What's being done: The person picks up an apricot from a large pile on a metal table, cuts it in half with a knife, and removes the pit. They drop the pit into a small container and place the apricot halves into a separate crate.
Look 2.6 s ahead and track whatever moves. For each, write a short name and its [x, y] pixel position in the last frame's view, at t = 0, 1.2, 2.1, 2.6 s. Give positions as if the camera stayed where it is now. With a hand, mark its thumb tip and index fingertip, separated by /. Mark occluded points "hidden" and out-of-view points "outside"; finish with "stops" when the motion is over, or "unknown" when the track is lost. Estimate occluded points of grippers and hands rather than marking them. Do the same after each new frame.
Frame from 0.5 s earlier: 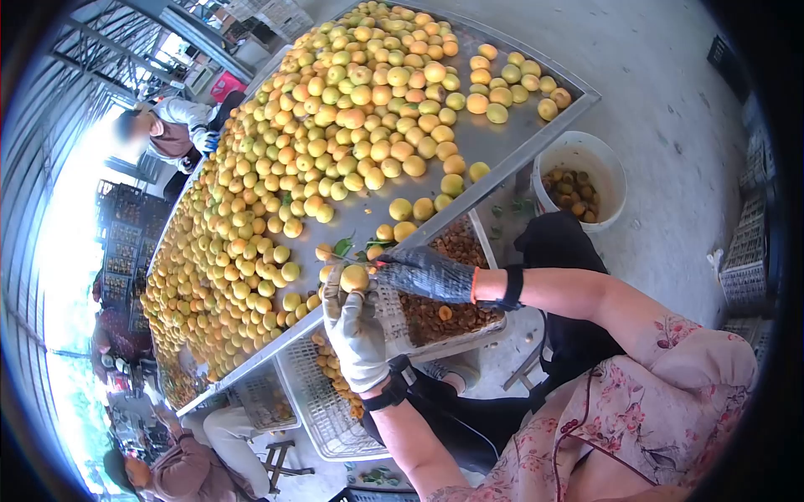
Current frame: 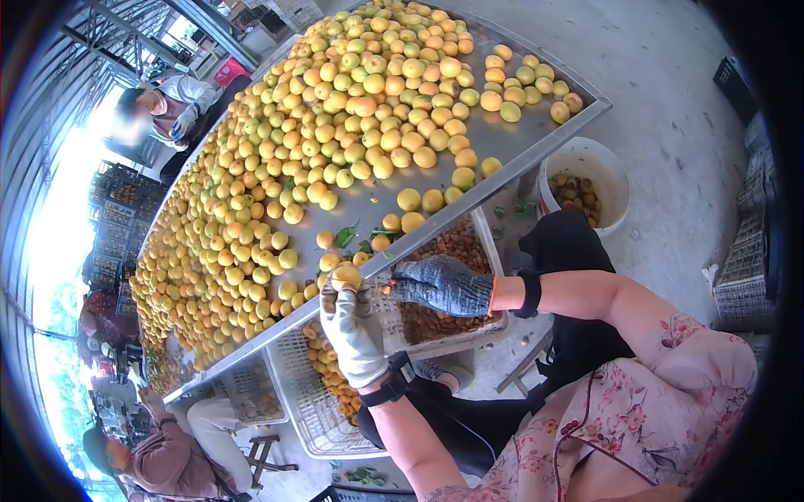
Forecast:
yellow apricot: [345, 279] [364, 269] [381, 245] [381, 283]
small red-handled knife: [373, 282] [375, 276] [367, 228] [392, 165]
left hand: [342, 285]/[342, 272] [347, 277]/[361, 256] [385, 273]/[386, 258] [349, 278]/[387, 271]
right hand: [395, 295]/[390, 279] [389, 285]/[390, 283] [382, 254]/[395, 253] [398, 213]/[390, 217]

